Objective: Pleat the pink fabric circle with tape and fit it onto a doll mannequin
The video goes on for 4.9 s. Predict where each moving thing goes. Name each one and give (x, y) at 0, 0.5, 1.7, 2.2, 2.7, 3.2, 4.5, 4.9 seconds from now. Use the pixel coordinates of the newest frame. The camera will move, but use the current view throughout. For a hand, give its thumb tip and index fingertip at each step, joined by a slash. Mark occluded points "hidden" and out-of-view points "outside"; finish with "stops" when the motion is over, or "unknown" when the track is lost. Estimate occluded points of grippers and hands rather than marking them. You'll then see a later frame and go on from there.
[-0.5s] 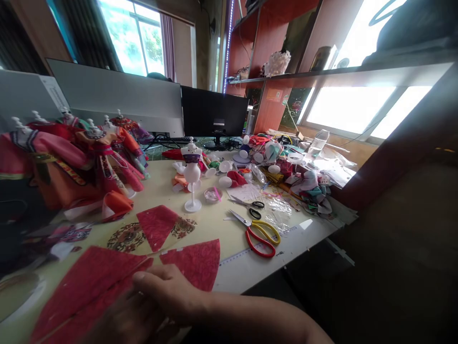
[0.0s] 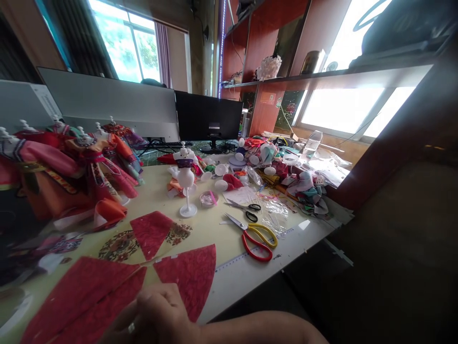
pink patterned fabric circle: (136, 269) (136, 269) (143, 297) (139, 304) (149, 308) (159, 307) (143, 281) (179, 245)

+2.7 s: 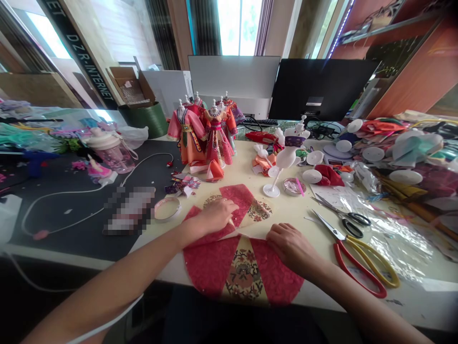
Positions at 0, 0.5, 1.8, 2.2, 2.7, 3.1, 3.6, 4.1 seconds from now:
pink patterned fabric circle: (242, 253) (247, 257) (271, 240) (301, 224) (291, 189) (288, 188) (288, 180) (282, 179)
left hand: (232, 213)/(238, 215) (241, 205)/(245, 203) (254, 190)/(257, 167) (274, 193)/(263, 196) (287, 166)/(282, 161) (275, 161)/(271, 163) (286, 163)/(280, 156) (286, 152)/(285, 155)
right hand: (270, 237)/(271, 247) (260, 238)/(262, 236) (314, 209)/(312, 209) (320, 197)/(315, 194) (313, 175)/(310, 175) (311, 174)/(311, 175) (308, 159)/(307, 161) (293, 161)/(292, 163)

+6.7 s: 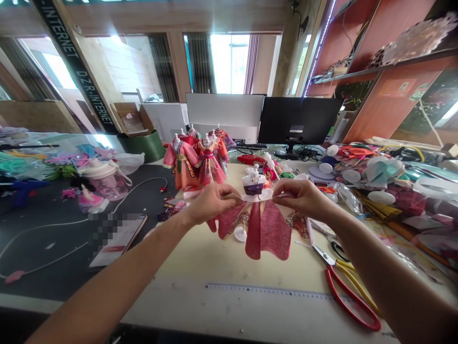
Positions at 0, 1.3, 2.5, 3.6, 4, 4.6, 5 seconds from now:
pink patterned fabric circle: (259, 226) (254, 218) (248, 224) (246, 234) (242, 235) (240, 239) (249, 243)
white doll mannequin with purple bodice: (253, 192) (253, 187) (248, 191) (242, 196) (239, 197) (236, 199) (236, 199)
left hand: (245, 202)/(242, 202) (245, 184)/(241, 190) (255, 190)/(258, 184) (247, 205)/(247, 201) (239, 207)/(242, 195) (226, 208)/(219, 195) (238, 219)/(243, 214)
right hand: (273, 199)/(275, 200) (260, 188)/(262, 189) (251, 196)/(247, 194) (254, 203)/(253, 205) (251, 207)/(250, 210) (246, 211)/(245, 214) (247, 215)/(246, 217)

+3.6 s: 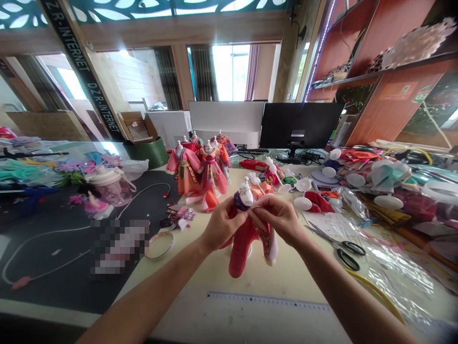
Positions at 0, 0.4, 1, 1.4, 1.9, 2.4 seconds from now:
pink patterned fabric circle: (248, 241) (244, 242) (241, 246) (251, 250) (251, 252) (252, 255)
left hand: (249, 212)/(249, 207) (241, 214)/(244, 201) (227, 214)/(220, 201) (240, 225)/(244, 220) (242, 224)/(244, 223) (241, 223)/(245, 224)
right hand: (255, 209)/(255, 211) (252, 214)/(251, 216) (248, 217)/(247, 221) (249, 222)/(248, 223) stops

